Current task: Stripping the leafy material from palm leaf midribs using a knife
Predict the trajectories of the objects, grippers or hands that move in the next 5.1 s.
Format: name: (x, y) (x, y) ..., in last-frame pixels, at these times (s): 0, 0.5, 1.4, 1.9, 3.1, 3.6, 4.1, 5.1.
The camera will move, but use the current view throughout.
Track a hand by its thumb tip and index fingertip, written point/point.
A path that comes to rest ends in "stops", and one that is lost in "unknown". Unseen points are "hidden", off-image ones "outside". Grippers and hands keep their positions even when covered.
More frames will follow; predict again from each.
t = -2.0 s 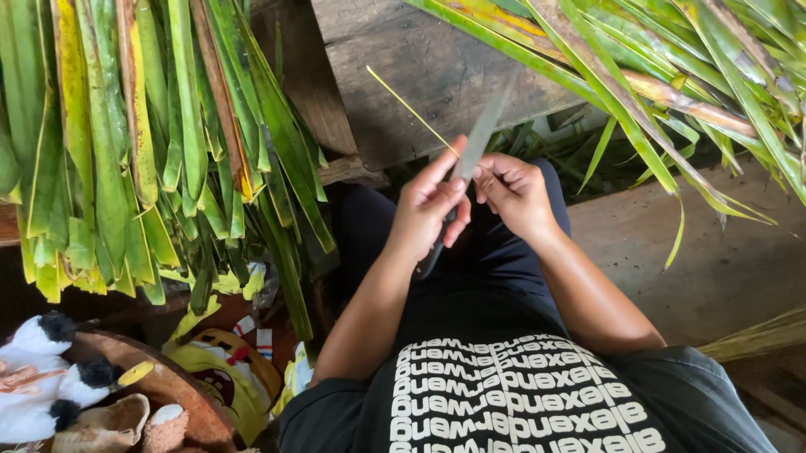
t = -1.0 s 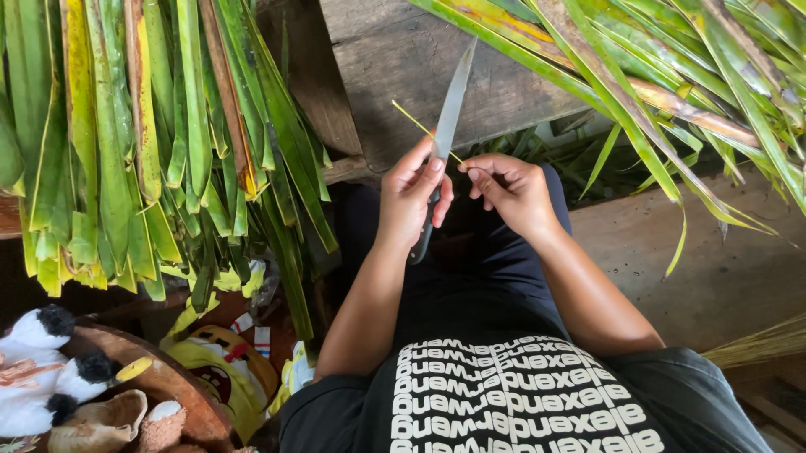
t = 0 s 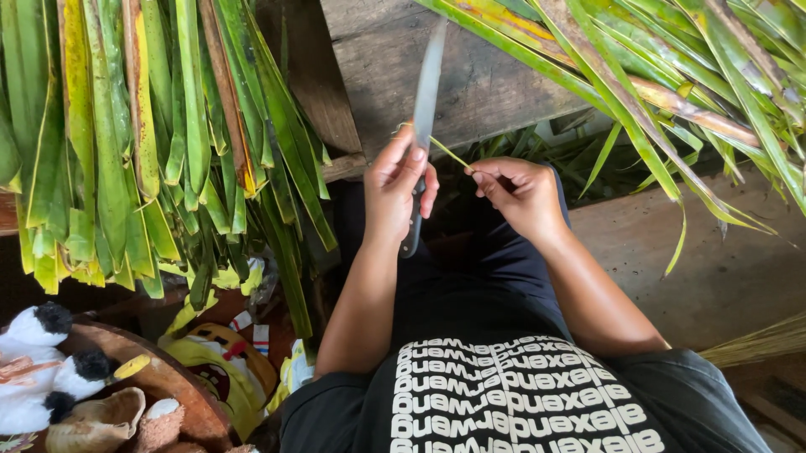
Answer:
black-handled knife: (422, 133) (473, 165) (408, 123) (411, 131) (465, 165) (435, 145) (464, 160) (454, 153)
thin palm leaf midrib: (450, 152) (450, 141) (448, 146) (441, 143) (430, 131) (417, 126) (431, 123) (426, 127)
left hand: (420, 151)/(414, 117) (468, 178)/(463, 134) (405, 142)/(397, 108) (413, 144)/(397, 99) (462, 179)/(458, 140) (433, 162)/(426, 124) (460, 176)/(453, 133) (452, 168)/(442, 126)

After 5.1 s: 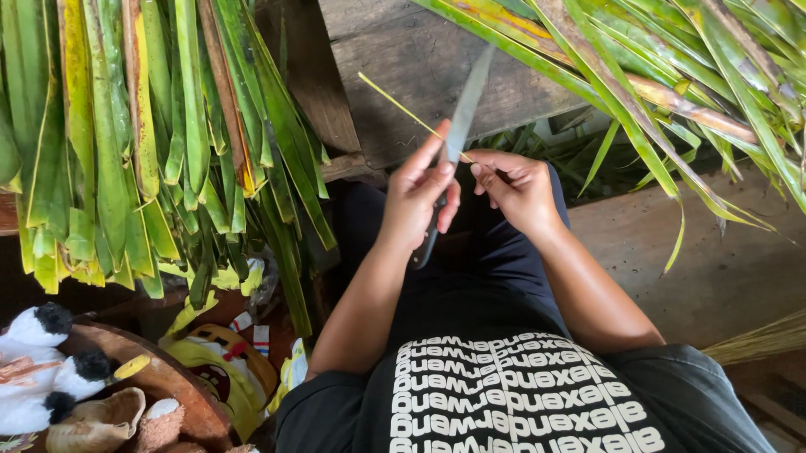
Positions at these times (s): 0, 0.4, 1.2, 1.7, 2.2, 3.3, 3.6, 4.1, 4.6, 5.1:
black-handled knife: (453, 151) (439, 145) (449, 155) (464, 171) (462, 172) (447, 161) (425, 147) (442, 155) (404, 138) (421, 148)
thin palm leaf midrib: (426, 126) (420, 122) (418, 121) (410, 111) (409, 111) (402, 113) (397, 108) (399, 110) (422, 127) (384, 111)
left hand: (452, 167)/(441, 124) (438, 158)/(427, 118) (446, 170)/(442, 131) (465, 190)/(455, 135) (461, 188)/(456, 138) (449, 177)/(443, 129) (427, 166)/(408, 115) (444, 174)/(434, 124) (410, 155)/(381, 107) (424, 168)/(405, 117)

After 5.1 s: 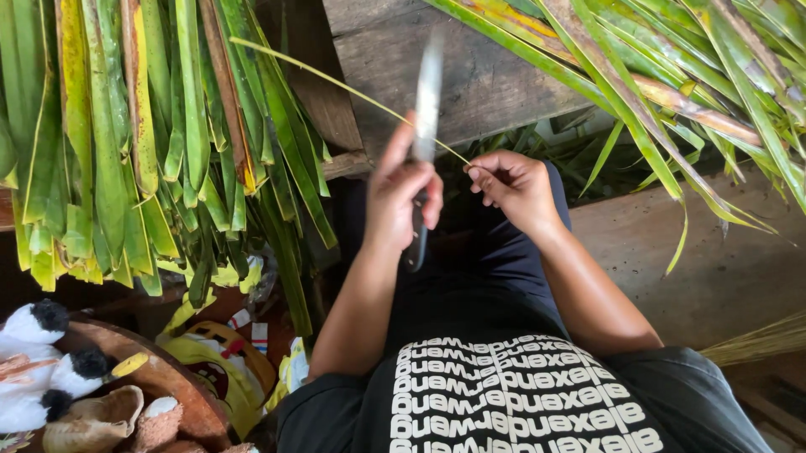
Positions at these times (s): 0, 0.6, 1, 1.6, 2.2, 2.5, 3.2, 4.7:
black-handled knife: (424, 147) (460, 171) (456, 167) (438, 156) (460, 167) (464, 169) (457, 162) (461, 173)
thin palm leaf midrib: (387, 109) (379, 104) (378, 108) (379, 110) (378, 91) (378, 92) (375, 96) (380, 84)
left hand: (427, 166)/(408, 115) (458, 188)/(455, 138) (453, 185)/(449, 136) (439, 174)/(430, 125) (460, 186)/(446, 131) (463, 187)/(455, 137) (455, 181)/(450, 132) (461, 185)/(456, 136)

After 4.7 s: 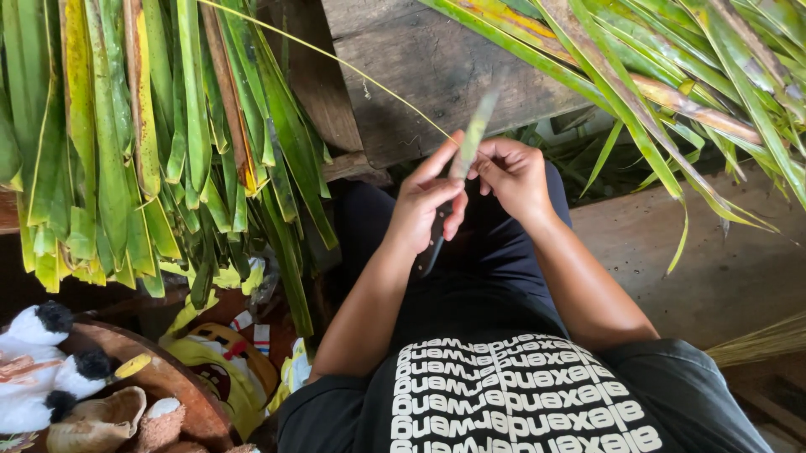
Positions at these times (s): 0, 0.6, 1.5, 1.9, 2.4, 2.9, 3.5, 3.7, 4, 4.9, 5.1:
black-handled knife: (460, 172) (440, 154) (456, 158) (443, 155) (439, 150) (408, 128) (494, 147) (489, 133) (461, 113) (443, 141) (440, 139)
thin palm leaf midrib: (378, 84) (376, 93) (365, 85) (372, 92) (373, 100) (381, 84) (613, 10) outside (453, 86) (392, 82) (388, 90)
left hand: (459, 185)/(454, 136) (441, 169)/(433, 123) (454, 177)/(448, 132) (442, 170)/(433, 129) (442, 163)/(429, 121) (415, 143)/(385, 100) (458, 164)/(492, 118) (469, 142)/(489, 117) (456, 124)/(452, 97) (443, 154)/(431, 111) (440, 153)/(430, 112)
right hand: (476, 159)/(470, 160) (472, 159)/(467, 158) (472, 161)/(466, 158) (471, 162)/(465, 158) (475, 164)/(469, 159) (502, 153)/(498, 147) (535, 82)/(536, 97) (474, 87)/(496, 83) (471, 89)/(463, 75) (447, 142)/(443, 145) (444, 145)/(439, 149)

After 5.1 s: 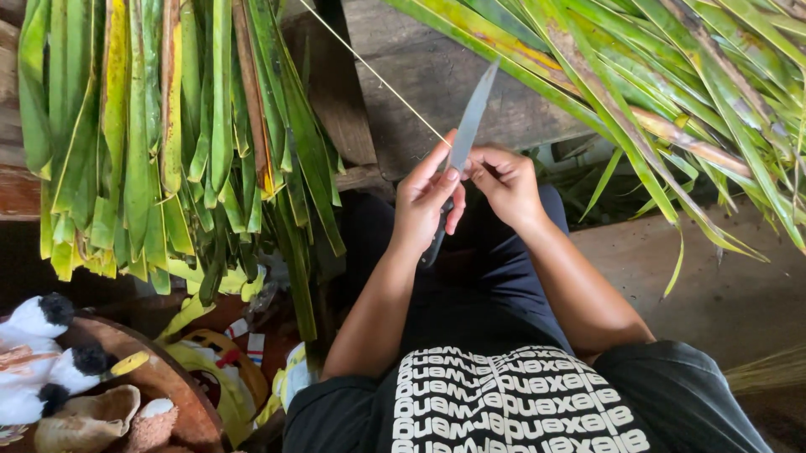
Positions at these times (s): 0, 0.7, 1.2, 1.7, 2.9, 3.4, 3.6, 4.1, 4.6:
black-handled knife: (458, 159) (461, 166) (472, 168) (462, 160) (483, 167) (471, 162) (458, 154) (451, 151) (449, 148)
thin palm leaf midrib: (411, 108) (417, 119) (438, 116) (446, 120) (446, 106) (448, 113) (441, 116) (467, 165) (466, 158)
left hand: (457, 172)/(450, 132) (460, 178)/(457, 143) (470, 179)/(465, 139) (459, 170)/(451, 129) (478, 181)/(471, 139) (470, 174)/(460, 131) (457, 168)/(445, 126) (451, 166)/(439, 125) (449, 164)/(437, 123)
right hand: (461, 165)/(457, 168) (468, 172)/(464, 170) (479, 167)/(475, 166) (488, 168)/(482, 160) (490, 156)/(487, 150) (482, 162)/(481, 157) (481, 170)/(481, 166) (487, 179)/(483, 177) (482, 175)/(477, 169)

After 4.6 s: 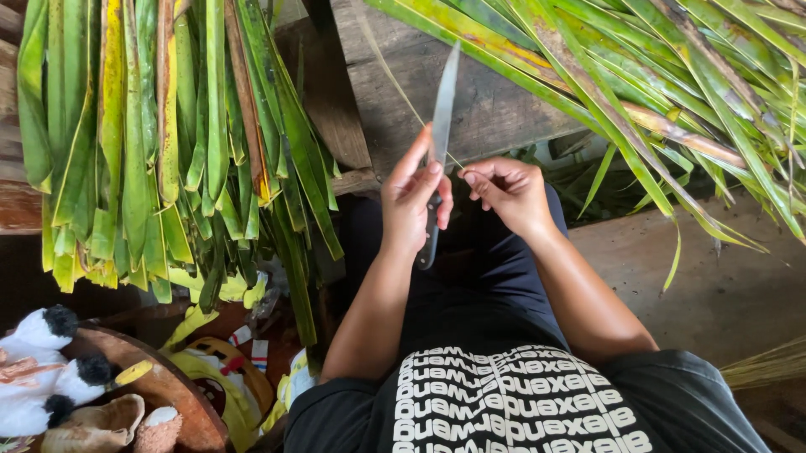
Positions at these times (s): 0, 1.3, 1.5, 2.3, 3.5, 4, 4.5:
black-handled knife: (437, 151) (402, 136) (466, 168) (465, 169) (409, 136) (421, 140) (468, 176)
thin palm leaf midrib: (455, 161) (466, 152) (456, 132) (546, 209) (470, 153) (454, 151) (453, 145)
left hand: (437, 167)/(424, 127) (402, 150)/(382, 110) (465, 181)/(450, 132) (465, 180)/(456, 138) (407, 148)/(389, 108) (419, 155)/(404, 114) (468, 188)/(460, 145)
right hand: (471, 176)/(466, 171) (478, 164)/(474, 162) (472, 160)/(471, 154) (472, 159)/(472, 161) (477, 161)/(479, 162) stops

